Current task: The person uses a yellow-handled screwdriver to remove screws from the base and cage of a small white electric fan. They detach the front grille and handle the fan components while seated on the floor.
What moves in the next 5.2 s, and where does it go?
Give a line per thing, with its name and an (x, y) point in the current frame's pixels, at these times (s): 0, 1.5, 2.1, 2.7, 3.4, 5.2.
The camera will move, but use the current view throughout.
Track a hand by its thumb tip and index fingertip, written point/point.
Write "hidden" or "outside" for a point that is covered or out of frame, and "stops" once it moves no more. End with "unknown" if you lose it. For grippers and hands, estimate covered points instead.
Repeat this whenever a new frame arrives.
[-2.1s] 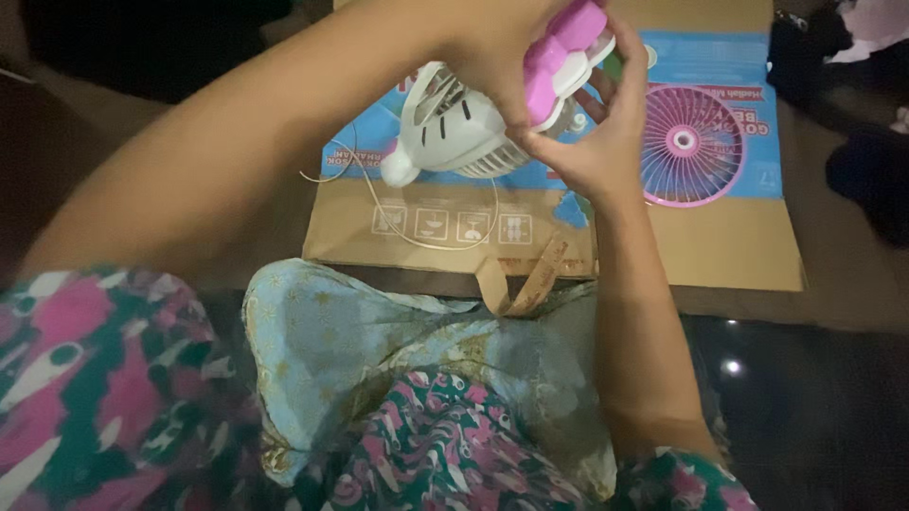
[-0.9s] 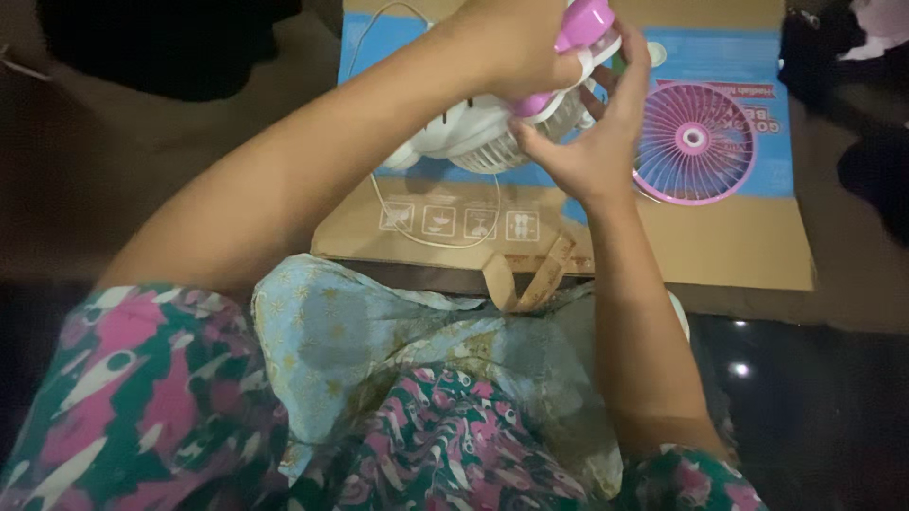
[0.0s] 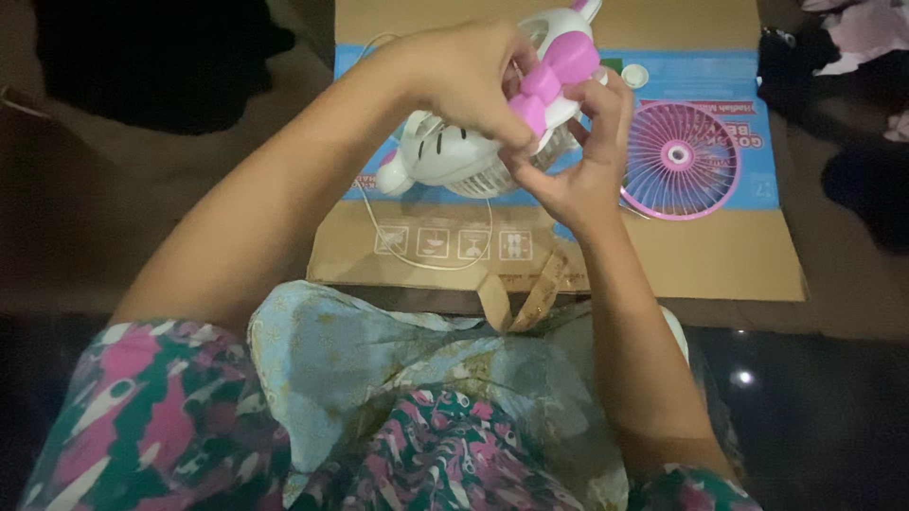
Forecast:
small white electric fan with pink bow: (486, 114) (487, 126) (485, 126) (511, 119) (513, 125) hidden
yellow-handled screwdriver: hidden hidden hidden (620, 203) (620, 203) (658, 121)
left hand: (522, 145)/(529, 83) (518, 185)/(591, 115) (515, 172)/(591, 96) (514, 160)/(549, 73) (508, 143)/(516, 69) unknown
right hand: (504, 149)/(570, 90) (492, 159)/(565, 99) (494, 157)/(563, 96) (493, 144)/(586, 77) (477, 134)/(583, 74) (650, 130)/(682, 113)

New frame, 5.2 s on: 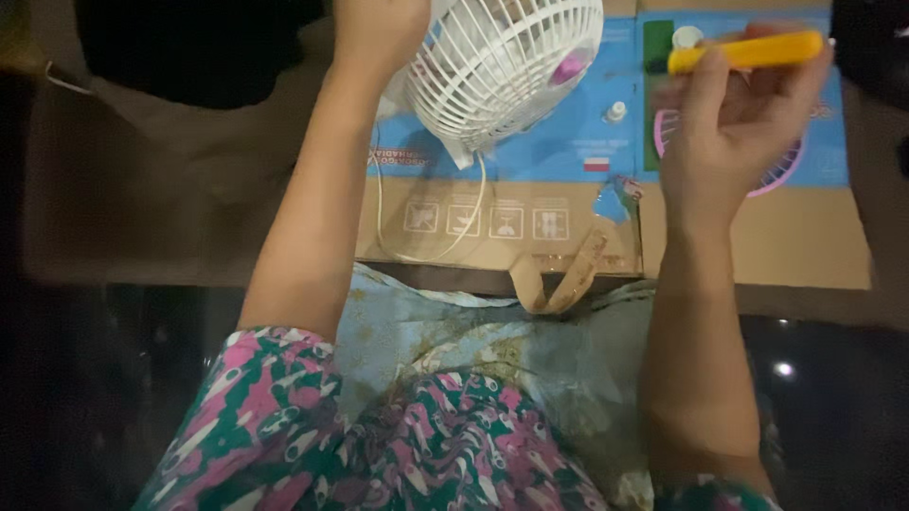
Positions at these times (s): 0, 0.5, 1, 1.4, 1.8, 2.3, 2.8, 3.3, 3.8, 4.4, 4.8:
small white electric fan with pink bow: hidden hidden (511, 56) (534, 51) (534, 47) (539, 44) (527, 41) (511, 42) (509, 45) (510, 35) (513, 37)
yellow-handled screwdriver: (717, 57) (603, 31) (574, 27) (568, 34) (587, 19) (595, 22) (592, 33) (580, 37) (592, 44) (587, 33) (599, 67)
right hand: (706, 68)/(749, 46) (587, 45)/(630, 36) (585, 48)/(610, 33) (563, 59)/(592, 59) (606, 34)/(609, 56) (589, 52)/(622, 28) (598, 29)/(608, 58) (593, 49)/(596, 59) (584, 63)/(616, 48) (579, 54)/(603, 38) (570, 78)/(591, 82)

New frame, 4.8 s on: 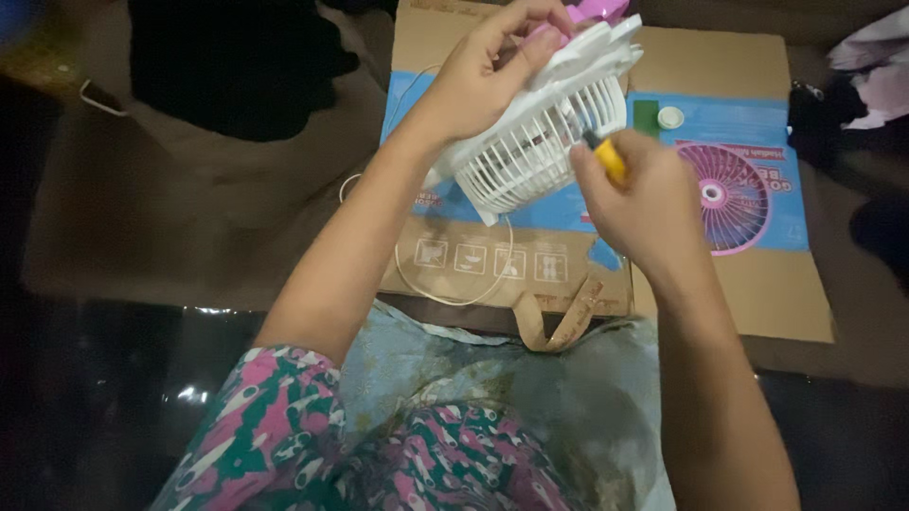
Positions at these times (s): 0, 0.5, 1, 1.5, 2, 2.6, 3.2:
small white electric fan with pink bow: (528, 119) (542, 154) (546, 167) (544, 175) (545, 171) (542, 129) (517, 132)
yellow-handled screwdriver: (601, 149) (675, 117) (693, 169) (657, 206) (653, 208) (685, 141) (582, 140)
left hand: (554, 45)/(567, 29) (587, 135)/(598, 100) (593, 200)/(605, 160) (592, 205)/(610, 170) (588, 245)/(608, 176) (544, 108)/(540, 70) (502, 68)/(496, 61)
right hand: (577, 157)/(594, 161) (670, 122)/(669, 115) (680, 186)/(695, 155) (682, 203)/(696, 188) (668, 198)/(673, 175) (683, 154)/(677, 134) (574, 147)/(582, 123)

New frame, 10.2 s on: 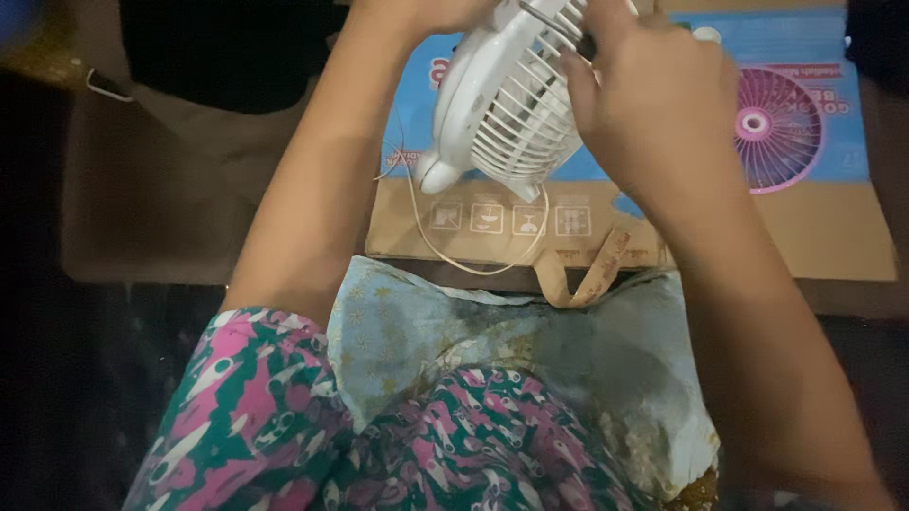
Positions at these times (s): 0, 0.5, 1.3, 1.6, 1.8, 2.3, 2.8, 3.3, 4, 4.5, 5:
small white electric fan with pink bow: hidden (518, 104) (483, 69) (477, 85) (479, 83) (493, 89) (483, 83) (480, 90) (487, 81) (494, 101) (497, 112)
yellow-handled screwdriver: (579, 43) (601, 24) (616, 80) (622, 98) (637, 106) (637, 65) (650, 78) (642, 105) (640, 110) (638, 120) (649, 134)
right hand: (570, 62)/(589, 33) (518, 49)/outside (549, 106)/(604, 29) (560, 122)/(608, 62) (569, 136)/(636, 58) (569, 146)/(625, 44) (574, 135)/(649, 29) (562, 141)/(641, 57) (562, 136)/(643, 57) (563, 144)/(647, 63) (572, 150)/(649, 80)

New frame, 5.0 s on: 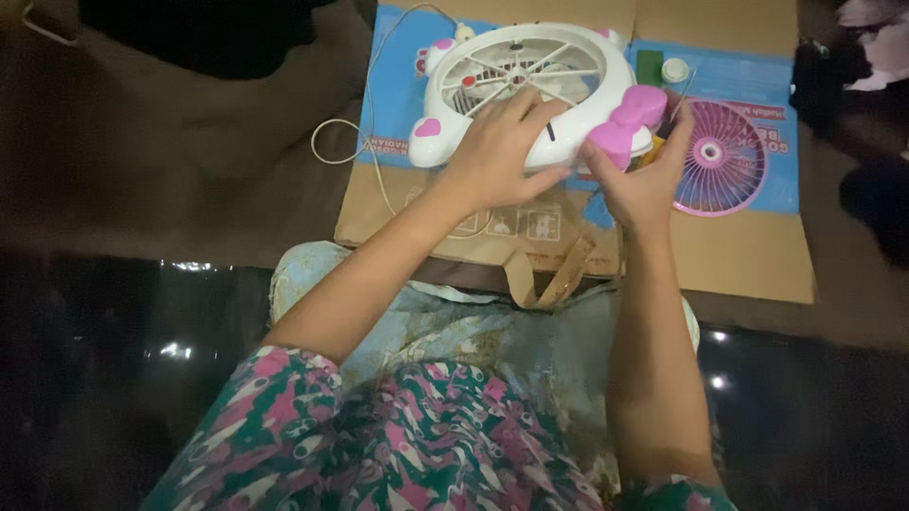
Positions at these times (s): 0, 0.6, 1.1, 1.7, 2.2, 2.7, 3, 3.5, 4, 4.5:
small white electric fan with pink bow: (523, 99) (503, 71) (529, 81) (543, 79) (537, 78) (530, 49) (531, 48) (540, 53) (564, 42) (564, 31)
yellow-handled screwdriver: (658, 142) (667, 148) (646, 132) (659, 56) (658, 20) (578, 49) (581, 32) (582, 37) (582, 51) (584, 49)
left hand: (561, 174)/(563, 109) (533, 70)/outside (525, 67)/(516, 10) (541, 77)/outside (536, 43)/outside outside outside outside outside outside
right hand: (586, 147)/(664, 93) (712, 126)/(683, 96) (616, 123)/(641, 95) (590, 44)/(673, 2) (599, 19)/outside (574, 57)/(564, 0) (576, 48)/(572, 0) (572, 46)/(582, 7) (573, 58)/(589, 15) (576, 74)/(582, 53)

